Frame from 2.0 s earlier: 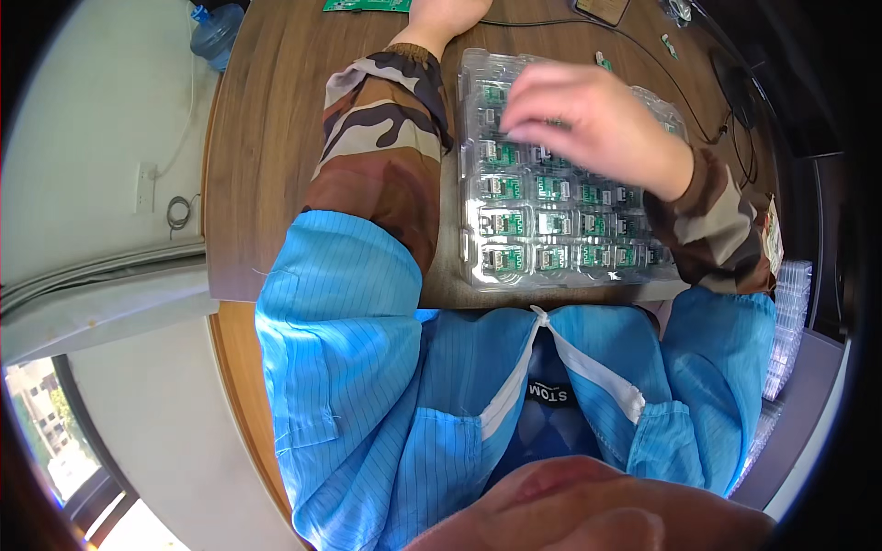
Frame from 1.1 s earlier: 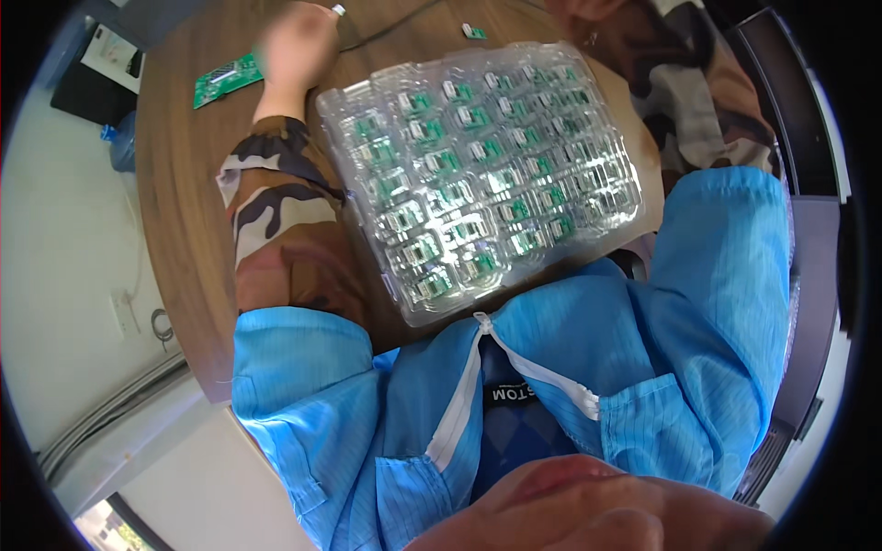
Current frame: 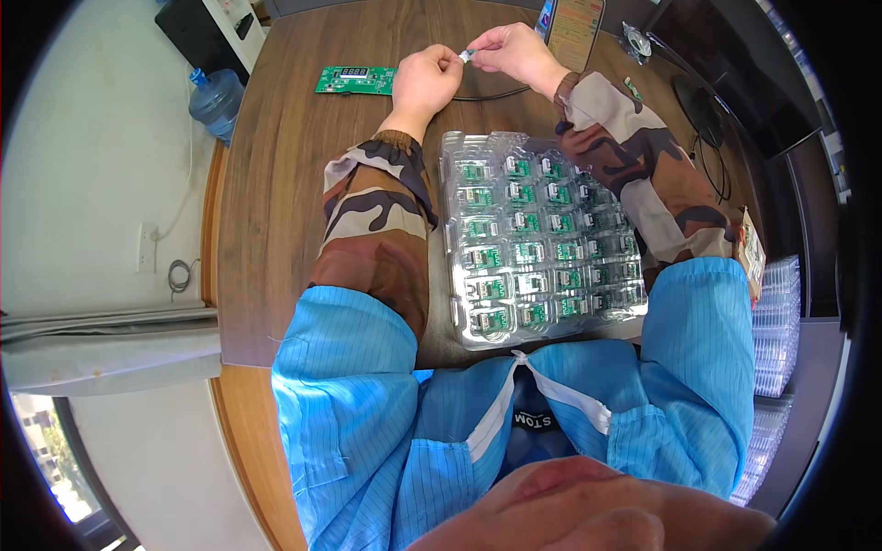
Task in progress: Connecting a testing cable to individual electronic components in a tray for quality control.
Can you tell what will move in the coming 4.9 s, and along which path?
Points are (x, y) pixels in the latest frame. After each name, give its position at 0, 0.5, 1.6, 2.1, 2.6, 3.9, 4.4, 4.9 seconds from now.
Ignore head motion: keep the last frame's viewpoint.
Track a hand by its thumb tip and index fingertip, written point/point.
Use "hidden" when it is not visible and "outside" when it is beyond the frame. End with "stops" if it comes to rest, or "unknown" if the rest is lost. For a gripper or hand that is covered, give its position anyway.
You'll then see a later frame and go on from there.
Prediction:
small green circuit module: (470, 54) (475, 56) (454, 64) (453, 64) (454, 65) (456, 71) stops
test cable with white connector: (463, 56) (465, 58) (444, 65) (445, 66) (445, 66) (448, 72) stops
left hand: (455, 66)/(451, 71) (456, 65)/(453, 71) (437, 70)/(436, 72) (434, 71)/(433, 74) (437, 72)/(435, 75) (437, 78)/(437, 81) stops
right hand: (480, 60)/(473, 57) (520, 45)/(516, 35) (696, 327)/(707, 312) (695, 327)/(704, 313) (697, 331)/(702, 317) (648, 98)/(649, 80) (581, 58)/(585, 39) (566, 106)/(563, 102)

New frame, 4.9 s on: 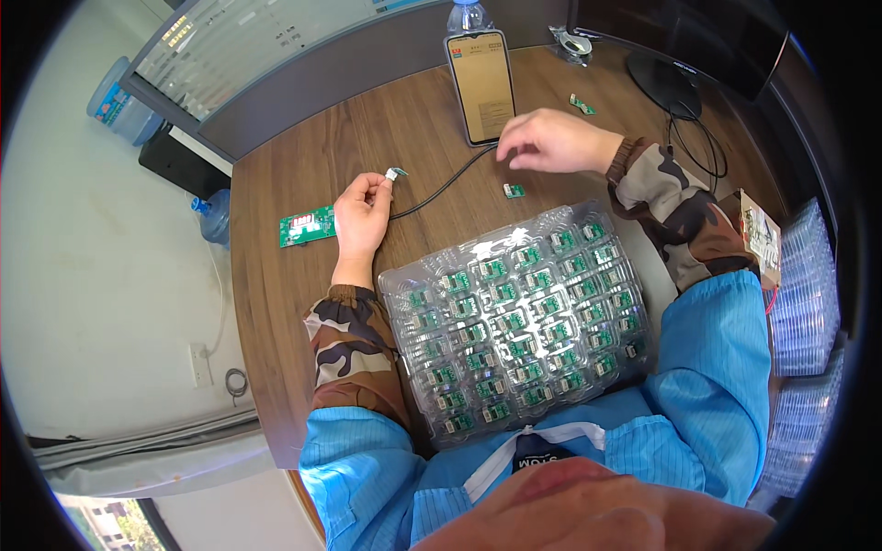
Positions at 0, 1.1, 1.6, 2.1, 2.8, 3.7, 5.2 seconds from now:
small green circuit module: (514, 190) (720, 212) hidden hidden hidden hidden hidden
clear plastic tray of modules: (514, 320) (514, 320) (514, 320) (514, 320) (514, 320) (526, 300) (516, 296)
right hand: (524, 160)/(519, 157) (734, 216)/(727, 199) (808, 198)/(810, 206) (812, 218)/(814, 216) (825, 197)/(826, 197) (644, 198)/(609, 177) (611, 213)/(593, 195)

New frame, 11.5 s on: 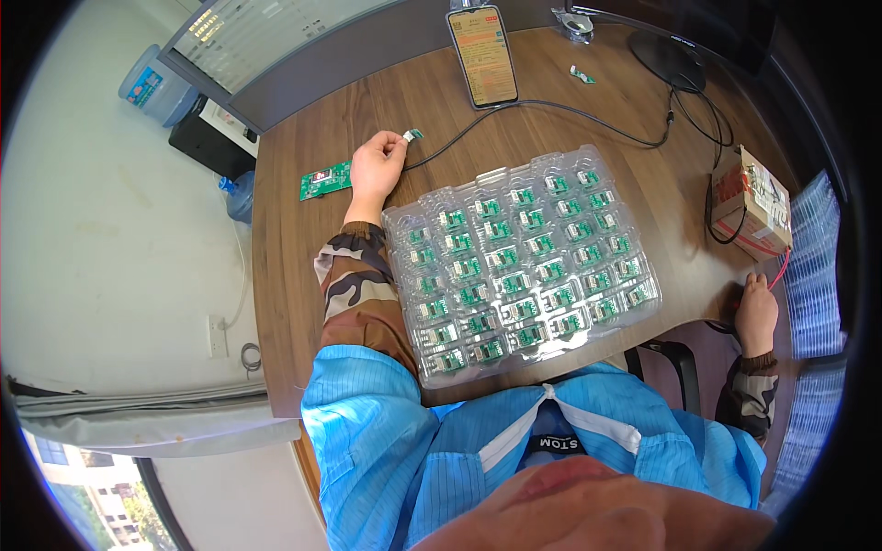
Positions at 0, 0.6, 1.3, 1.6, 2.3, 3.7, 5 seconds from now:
small green circuit module: (415, 134) (422, 127) (421, 121) (443, 126) (498, 142) stops
small green circuit module: (434, 310) (434, 310) (434, 310) (434, 310) (430, 309) (413, 114) (403, 123)
test cable with white connector: (408, 136) (416, 130) (411, 122) (416, 117) hidden (411, 118) (409, 123)
left hand: (401, 145)/(400, 148) (409, 138)/(408, 142) (408, 131)/(407, 134) (409, 129)/(409, 133) (412, 131)/(406, 142) (406, 131)/(407, 135) (404, 132)/(405, 136)
right hand: (753, 294)/(753, 286) (757, 254)/(760, 238) (406, 118)/(412, 123) (450, 96)/(452, 96) (458, 274)/(449, 274) (427, 112)/(423, 112) (420, 115)/(419, 116)

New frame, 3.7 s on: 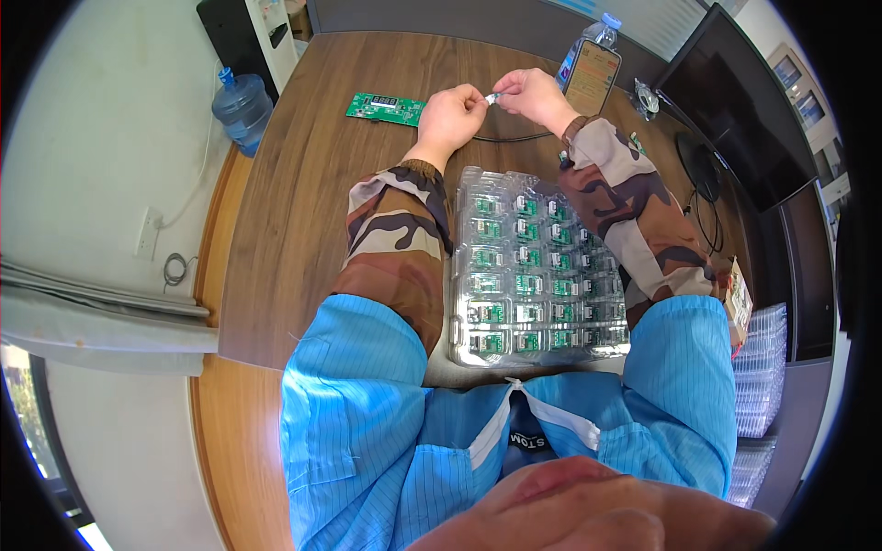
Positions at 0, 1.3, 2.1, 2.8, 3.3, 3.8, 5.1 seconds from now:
small green circuit module: (496, 96) (488, 99) (488, 104) (486, 102) (482, 105) stops
test cable with white connector: (489, 99) (482, 102) (477, 106) (475, 102) (470, 106) (468, 107) (467, 112)
left hand: (479, 107)/(475, 111) (474, 107)/(470, 111) (466, 110)/(462, 114) (465, 108)/(462, 112) (460, 111)/(458, 114) stops
right hand: (503, 102)/(497, 100) (501, 101)/(496, 101) (699, 303)/(700, 298) (692, 371)/(693, 365) (689, 372)/(690, 364) (689, 372)/(690, 366) (599, 106)/(605, 90)

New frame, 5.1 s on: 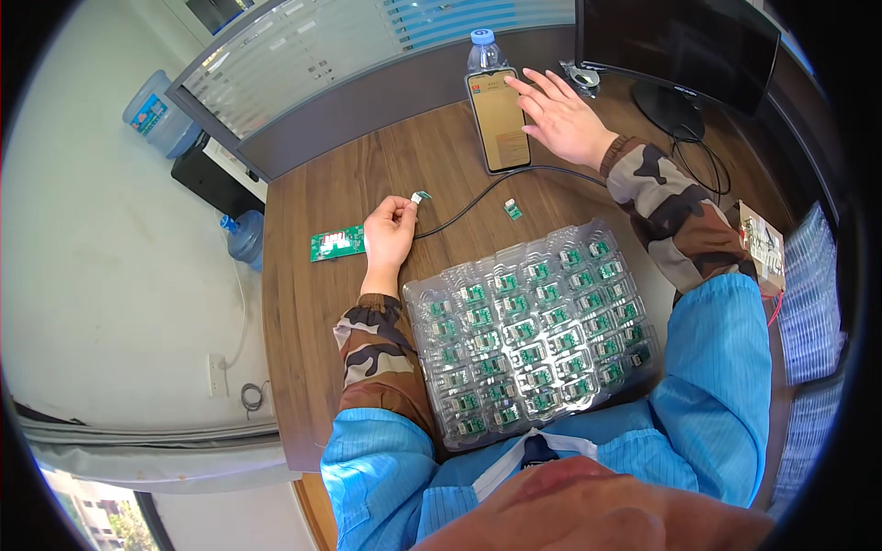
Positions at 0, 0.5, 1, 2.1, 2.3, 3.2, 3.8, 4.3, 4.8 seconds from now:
small green circuit module: (513, 209) (513, 209) (513, 209) (529, 183) (647, 209) hidden hidden hidden hidden
right hand: (532, 121)/(527, 103) (538, 190)/(527, 174) (531, 130)/(527, 108) (529, 175)/(520, 176) (645, 201)/(634, 193) (812, 226)/(815, 226) (818, 202)/(820, 200) (687, 320)/(633, 338) outside

